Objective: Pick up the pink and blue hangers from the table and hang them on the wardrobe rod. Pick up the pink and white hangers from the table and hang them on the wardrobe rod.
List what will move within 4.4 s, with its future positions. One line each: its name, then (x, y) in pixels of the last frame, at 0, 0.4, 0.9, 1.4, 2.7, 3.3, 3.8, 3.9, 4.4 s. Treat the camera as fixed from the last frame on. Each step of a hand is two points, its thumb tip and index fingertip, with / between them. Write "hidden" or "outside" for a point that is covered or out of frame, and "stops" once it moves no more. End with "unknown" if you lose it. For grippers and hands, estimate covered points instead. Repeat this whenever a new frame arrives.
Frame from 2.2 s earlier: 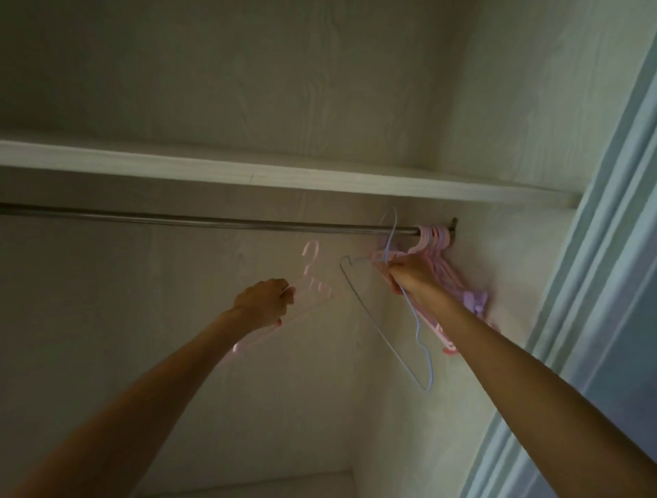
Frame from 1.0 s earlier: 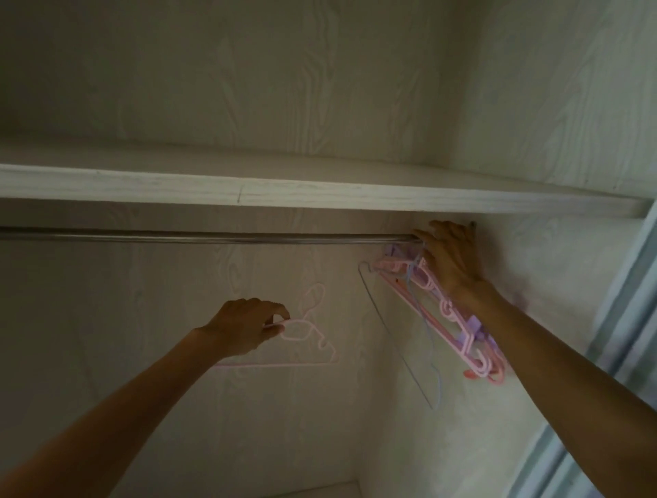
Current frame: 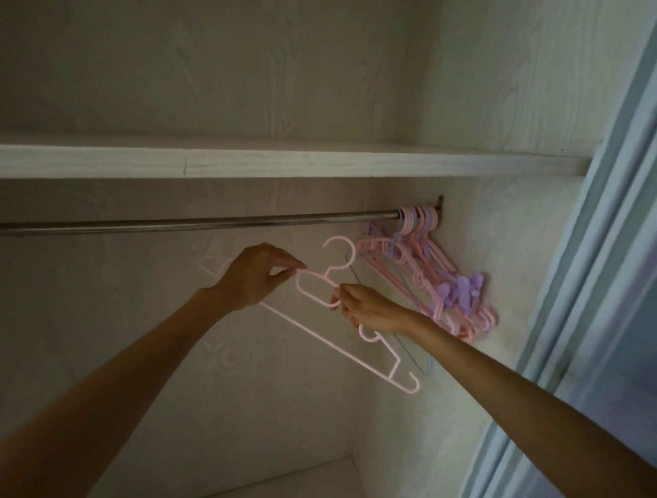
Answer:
pink plastic hanger: (323, 308) (371, 277) (379, 280) (384, 277) (420, 306) hidden hidden hidden hidden
left hand: (296, 272)/(305, 261) (301, 244)/(306, 200) (307, 253)/(306, 205) (311, 249)/(306, 202) outside outside outside outside outside
right hand: (338, 291)/(331, 306) (369, 249)/(370, 254) (362, 231)/(376, 209) (373, 237)/(371, 217) outside outside outside outside outside

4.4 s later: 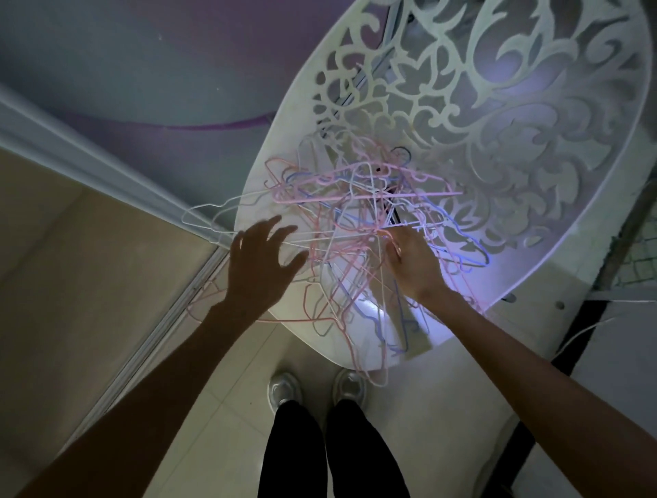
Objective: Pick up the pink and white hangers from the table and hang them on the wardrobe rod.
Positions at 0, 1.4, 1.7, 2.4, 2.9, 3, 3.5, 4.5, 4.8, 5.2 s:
pale pink wire hanger: hidden hidden hidden hidden hidden hidden hidden (367, 169) (367, 169) (380, 181)
coral pink wire hanger: (287, 293) (255, 354) (267, 333) (243, 305) (272, 301) (280, 300) (295, 290) (289, 305) stops
left hand: (307, 253)/(291, 231) (174, 369)/(180, 376) (255, 316)/(242, 329) (204, 290)/(200, 300) (248, 301)/(235, 297) (276, 292)/(258, 286) (285, 281)/(287, 276) (289, 217)/(289, 224) (337, 116)/(332, 131) (305, 116)/(313, 120)
right hand: (390, 237)/(381, 237) (363, 286)/(415, 244) (363, 299)/(414, 252) (354, 275)/(373, 259) (338, 282)/(393, 247) (332, 275)/(402, 258) (351, 239)/(372, 241) (355, 210)/(393, 218) (365, 233)/(403, 241) (381, 236)/(429, 229)

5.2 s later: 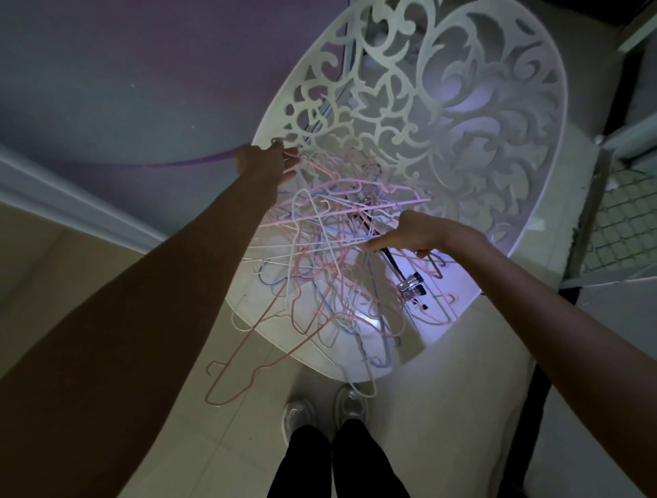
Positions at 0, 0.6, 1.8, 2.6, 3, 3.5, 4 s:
pale pink wire hanger: (354, 195) (378, 220) (379, 223) (359, 273) (135, 449) (189, 396) (270, 370)
white wire hanger: (323, 298) (323, 298) (323, 298) (323, 298) (323, 298) (323, 298) (354, 295)
left hand: (279, 144)/(287, 147) (292, 193)/(303, 195) (318, 163)/(324, 166) (361, 184)/(311, 178) (147, 282)/(182, 281) (200, 357)/(207, 340) (230, 320)/(249, 327)
right hand: (362, 245)/(405, 234) (378, 197)/(378, 202) (383, 195)/(371, 180) (371, 219)/(364, 197) (306, 274)/(314, 261) (316, 313)/(348, 285) (369, 291)/(373, 265)

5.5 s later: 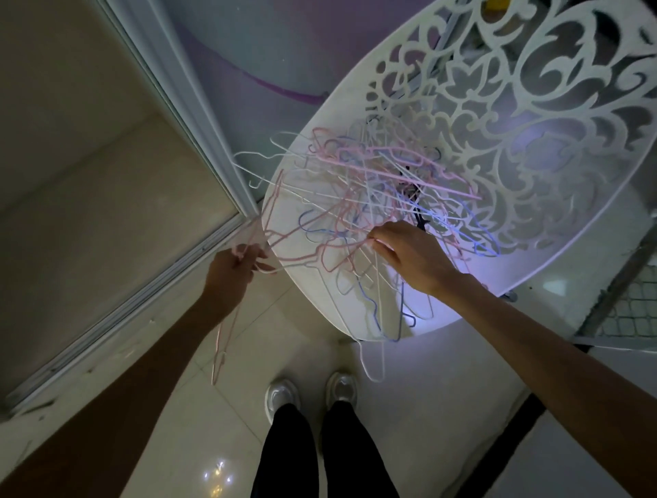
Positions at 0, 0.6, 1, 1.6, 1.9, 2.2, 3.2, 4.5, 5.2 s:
pale pink wire hanger: (241, 282) (225, 306) (222, 305) (219, 311) (183, 322) (190, 281) outside hidden hidden
white wire hanger: (351, 277) (334, 277) (334, 278) (321, 297) (292, 331) (282, 322) outside hidden hidden
left hand: (254, 247)/(267, 258) (236, 265)/(248, 275) (235, 268)/(246, 274) (224, 283)/(235, 286) (186, 296)/(201, 290) (177, 292)/(191, 295) outside unknown
right hand: (371, 240)/(371, 243) (415, 322)/(413, 316) (379, 332)/(381, 333) (368, 355)/(368, 353) (319, 278)/(315, 248) (324, 243)/(320, 241) (100, 300)/(113, 295) unknown

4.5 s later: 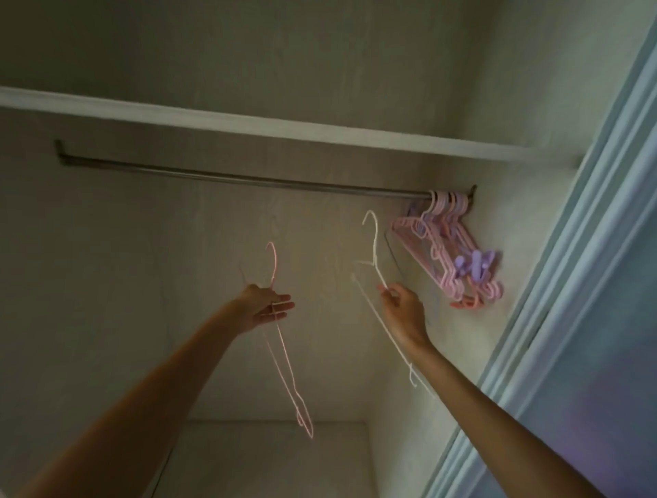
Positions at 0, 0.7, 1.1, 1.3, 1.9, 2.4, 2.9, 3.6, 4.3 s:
pale pink wire hanger: (279, 344) (300, 295) (306, 296) (309, 297) (321, 290) (350, 285) (388, 269) (390, 270) (411, 275)
white wire hanger: (390, 313) (395, 263) (364, 239) (364, 239) (419, 274) (414, 282) stops
left hand: (282, 296)/(280, 295) (308, 251)/(308, 252) (317, 254)/(320, 256) (319, 255)/(320, 258) (331, 249)/(334, 250) (369, 245)/(368, 245) (340, 206)/(344, 173) (341, 230)/(341, 178) (348, 232)/(346, 187)
right hand: (382, 289)/(378, 295) (382, 254)/(396, 246) (392, 198)/(393, 185) (399, 200)/(397, 188) (416, 209)/(414, 191) (355, 222)/(363, 238) (386, 201)/(387, 216) (391, 214)/(394, 191) (422, 229)/(424, 201)

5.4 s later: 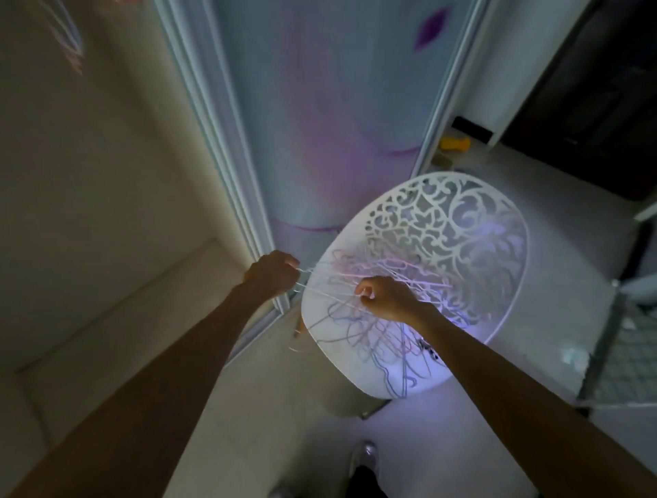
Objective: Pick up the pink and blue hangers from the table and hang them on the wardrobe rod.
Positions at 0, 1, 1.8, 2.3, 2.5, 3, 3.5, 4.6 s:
pink plastic hanger: (395, 272) (395, 272) (385, 265) (356, 259) (343, 254) (344, 263) (331, 270) (353, 275)
blue wire hanger: hidden (421, 275) (421, 275) (421, 275) (421, 275) (421, 275) (421, 275) (409, 283)
left hand: (294, 274)/(299, 268) (355, 260)/(347, 253) (364, 254)/(358, 256) (346, 250)/(354, 245) (324, 250)/(339, 247) (327, 266)/(333, 259) (316, 271)/(323, 267) (347, 274)/(355, 270)
right hand: (364, 296)/(356, 289) (387, 264)/(396, 253) (381, 261)/(385, 253) (401, 256)/(402, 245) (391, 295)/(394, 268) (379, 288)/(382, 275) (378, 288)/(376, 291) (392, 292)/(411, 283)

